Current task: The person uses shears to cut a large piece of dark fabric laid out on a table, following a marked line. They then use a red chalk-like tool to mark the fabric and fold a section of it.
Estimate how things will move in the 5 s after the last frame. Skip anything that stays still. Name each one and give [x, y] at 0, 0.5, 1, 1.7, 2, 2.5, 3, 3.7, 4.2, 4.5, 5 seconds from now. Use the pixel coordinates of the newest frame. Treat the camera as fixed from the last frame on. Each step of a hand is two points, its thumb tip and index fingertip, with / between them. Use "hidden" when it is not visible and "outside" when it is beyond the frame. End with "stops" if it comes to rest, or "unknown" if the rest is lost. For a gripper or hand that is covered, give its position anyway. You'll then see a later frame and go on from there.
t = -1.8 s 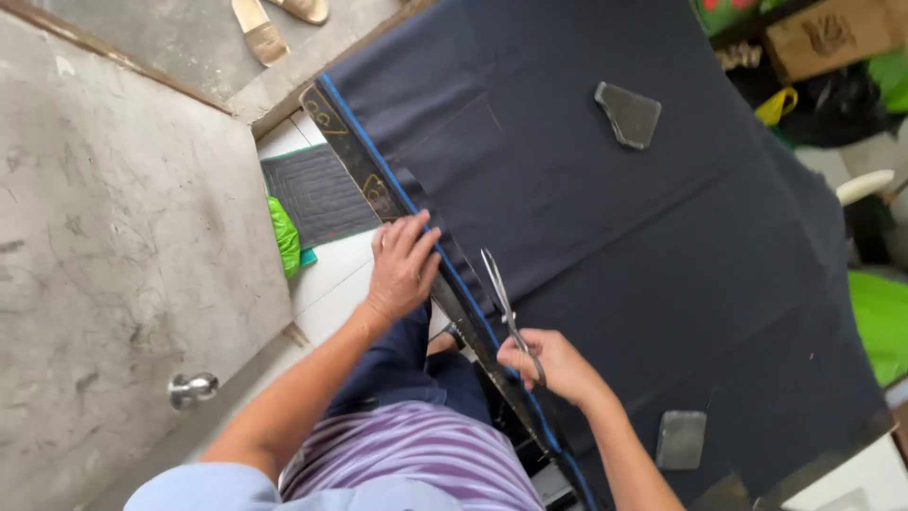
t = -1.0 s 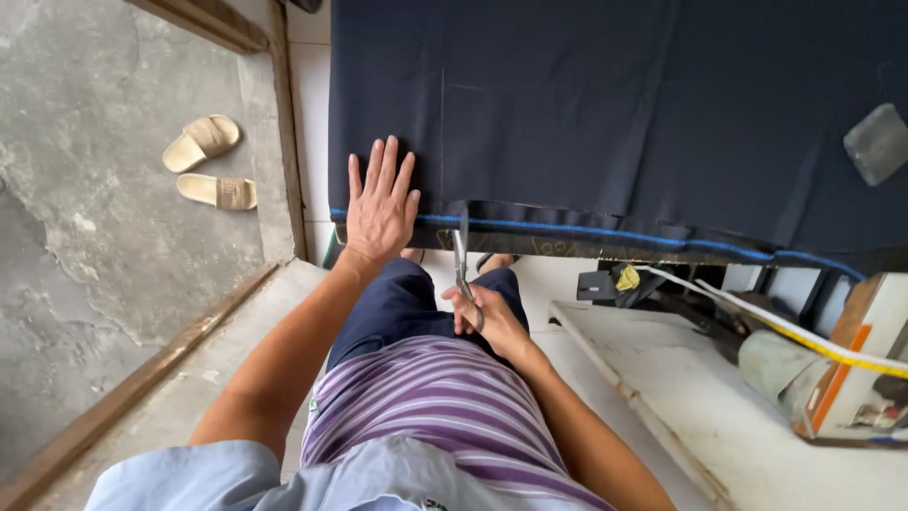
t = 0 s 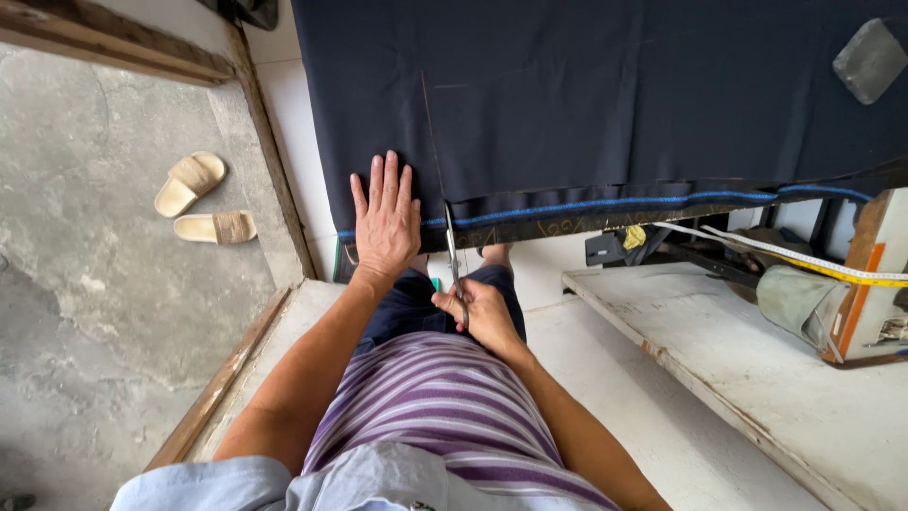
metal tailor's shears: [454, 264] [449, 241] [447, 225] [439, 186] [439, 175] [434, 158] [486, 256] [666, 301] [773, 260] [859, 252] outside
dark fabric strip with blue edge: [653, 203] [653, 203] [653, 203] [653, 203] [653, 203] [653, 203] [653, 203] [643, 216] [649, 199] [658, 308] [690, 233]
left hand: [417, 201]/[409, 165] [416, 203]/[406, 166] [417, 203]/[407, 165] [416, 203]/[405, 165] [416, 205]/[405, 166] [417, 202]/[405, 165] [428, 208]/[421, 172] [506, 273]/[517, 264] [659, 301]/[665, 297] [738, 338]/[749, 312] [833, 122]/[868, 82]
right hand: [432, 295]/[445, 303] [429, 276]/[438, 278] [426, 261]/[440, 268] [413, 212]/[432, 228] [412, 203]/[430, 219] [407, 185]/[429, 203] [473, 300]/[487, 298] [643, 328]/[640, 326] [758, 296]/[777, 301] [836, 277]/[826, 279] [904, 207]/[890, 218]

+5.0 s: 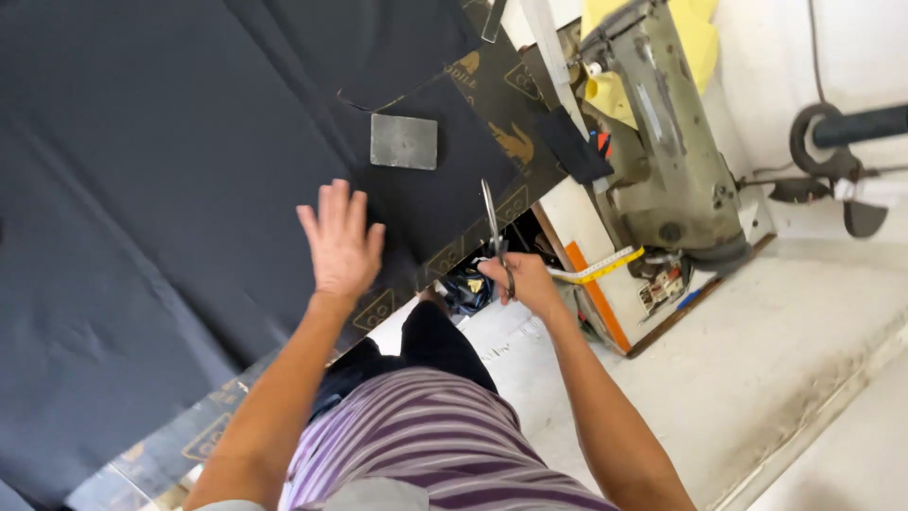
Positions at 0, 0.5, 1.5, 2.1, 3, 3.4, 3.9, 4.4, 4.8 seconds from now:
metal tailor's shears: [497, 241] [535, 250] [509, 268] [551, 254] [401, 61] [406, 61] [402, 62] [367, 46] [353, 48]
left hand: [379, 225]/[362, 192] [271, 270]/[251, 247] [465, 217]/[458, 204] [461, 211]/[454, 198] [407, 116]/[374, 104] stops
right hand: [479, 267]/[487, 274] [532, 279]/[534, 288] [508, 303]/[514, 297] [551, 282]/[560, 281] [423, 75]/[445, 63] [430, 74]/[449, 64] [428, 74]/[440, 72] [406, 42]/[395, 40] [393, 42]/[383, 37]

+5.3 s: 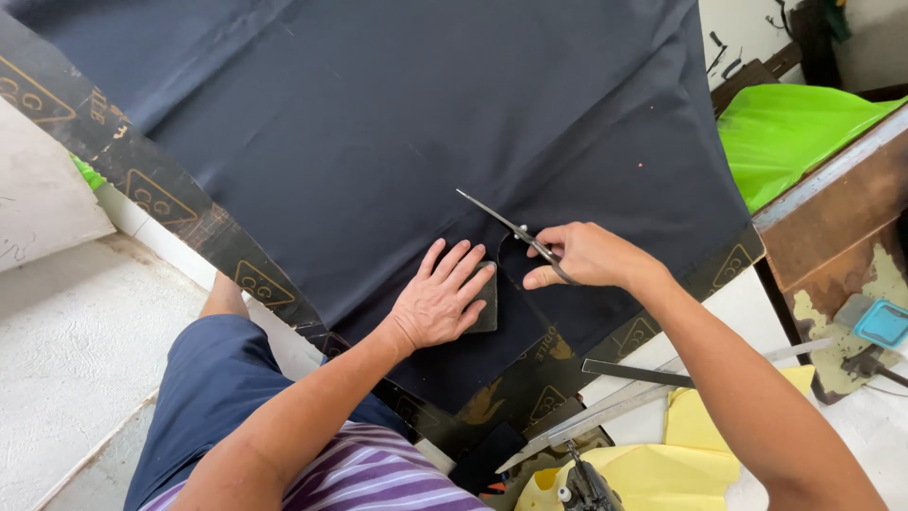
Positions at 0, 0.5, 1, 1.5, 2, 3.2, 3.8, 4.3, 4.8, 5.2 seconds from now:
metal tailor's shears: [519, 233] [497, 216] [478, 202] [447, 178] [418, 154] [333, 82] [293, 41] [253, 8] outside outside
left hand: [485, 303]/[495, 266] [481, 302]/[493, 264] [388, 206]/[351, 134] [385, 207]/[346, 128] [381, 208]/[342, 129] [373, 208]/[337, 127] [247, 83]/outside [242, 81]/outside stops
right hand: [523, 286]/[533, 260] [493, 269]/[509, 246] [481, 256]/[510, 244] [447, 233]/[479, 222] [414, 209]/[439, 193] [328, 137]/[370, 139] [287, 99]/[335, 101] [251, 70]/[298, 72] [222, 44]/[267, 45] [212, 33]/[254, 31]

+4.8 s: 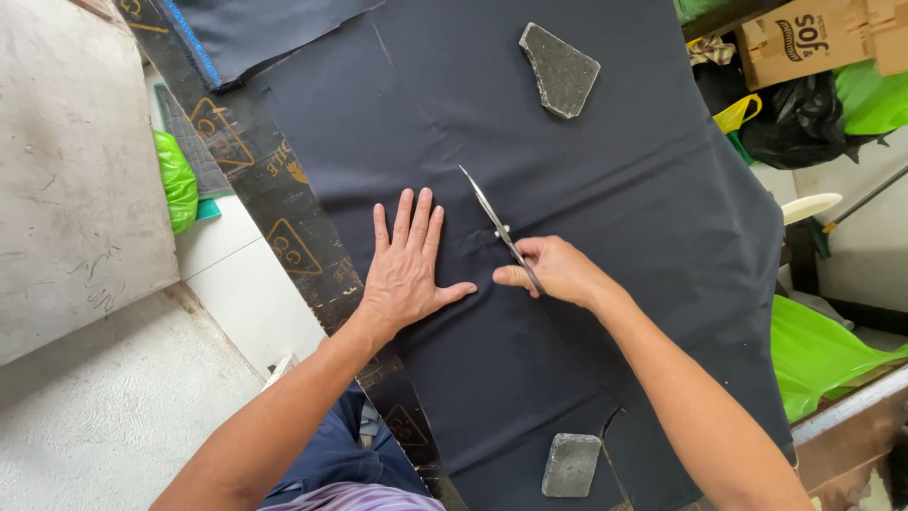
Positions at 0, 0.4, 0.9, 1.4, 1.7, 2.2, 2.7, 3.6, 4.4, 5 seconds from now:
metal tailor's shears: [502, 231] [493, 219] [477, 191] [458, 159] [448, 146] [433, 123] [430, 126] [402, 99] [427, 118] [426, 79]
left hand: [477, 291]/[441, 208] [475, 290]/[440, 207] [457, 242]/[431, 171] [409, 153]/[362, 60] [410, 154]/[361, 60] [408, 154]/[360, 61] [407, 153]/[358, 59] [404, 161]/[357, 65] [402, 173]/[354, 78] [398, 170]/[351, 75]
right hand: [492, 279]/[516, 279] [484, 266]/[511, 269] [466, 239]/[494, 239] [443, 201]/[476, 207] [432, 189]/[467, 193] [415, 167]/[450, 172] [411, 160]/[443, 173] [369, 123]/[402, 146] [406, 153]/[431, 162] [408, 126]/[439, 128]

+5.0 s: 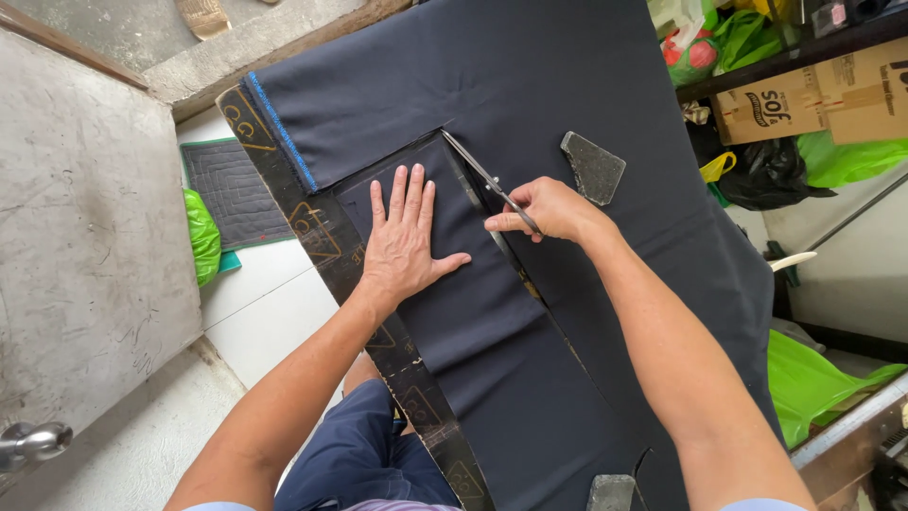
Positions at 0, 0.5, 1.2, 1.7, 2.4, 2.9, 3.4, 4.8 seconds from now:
metal tailor's shears: [494, 185] [515, 246] [498, 176] [536, 212] [702, 475] stops
rectangular gray stone weight: [611, 494] [611, 494] [611, 494] [611, 494] [611, 494] outside [630, 494] [649, 369]
large dark navy fabric: [553, 255] [553, 255] [544, 242] [535, 287] [545, 289] stops
left hand: [471, 260]/[432, 183] [467, 253]/[430, 190] [426, 163]/[420, 164] [427, 170]/[426, 167] [564, 334]/[577, 318] outside/[656, 506] outside outside
right hand: [488, 230]/[509, 228] [511, 290]/[528, 289] [502, 219]/[518, 213] [529, 260]/[552, 247] outside/[710, 501] outside outside outside

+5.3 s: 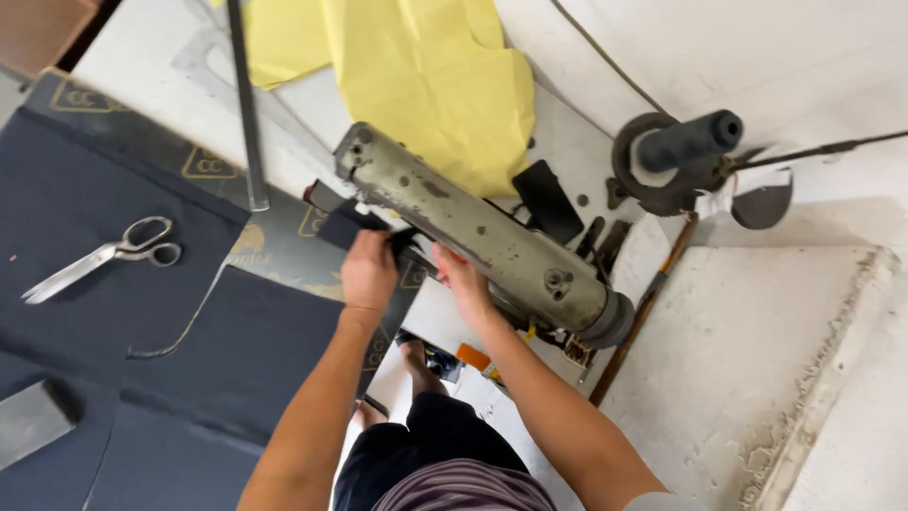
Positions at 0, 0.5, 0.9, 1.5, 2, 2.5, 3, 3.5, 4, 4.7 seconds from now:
red tailor's chalk: [441, 264] [443, 347] [470, 340] [450, 340] [451, 361] [453, 378] [294, 473] outside outside outside
large yellow pattern paper: [433, 92] [420, 67] [338, 24] outside [496, 173] [501, 204] [521, 204] stops
large dark navy fabric: [142, 348] [142, 348] [142, 348] [142, 348] [142, 348] [142, 348] [142, 348] [142, 348] [142, 348] [130, 439]
left hand: [386, 243]/[389, 238] [344, 45]/[294, 30] outside/[187, 7] [335, 131]/[344, 113] [478, 302]/[504, 297] [487, 322]/[512, 278] [234, 505]/[198, 475] outside/[209, 481] outside/[208, 479] [301, 442]/[290, 450]
right hand: [437, 249]/[439, 262] [421, 356]/[431, 367] [450, 347]/[457, 359] [432, 349]/[442, 355] [447, 348]/[447, 359] [442, 363]/[439, 360] [303, 461]/[311, 447] [240, 504]/[255, 495] outside [366, 493]/[377, 499]

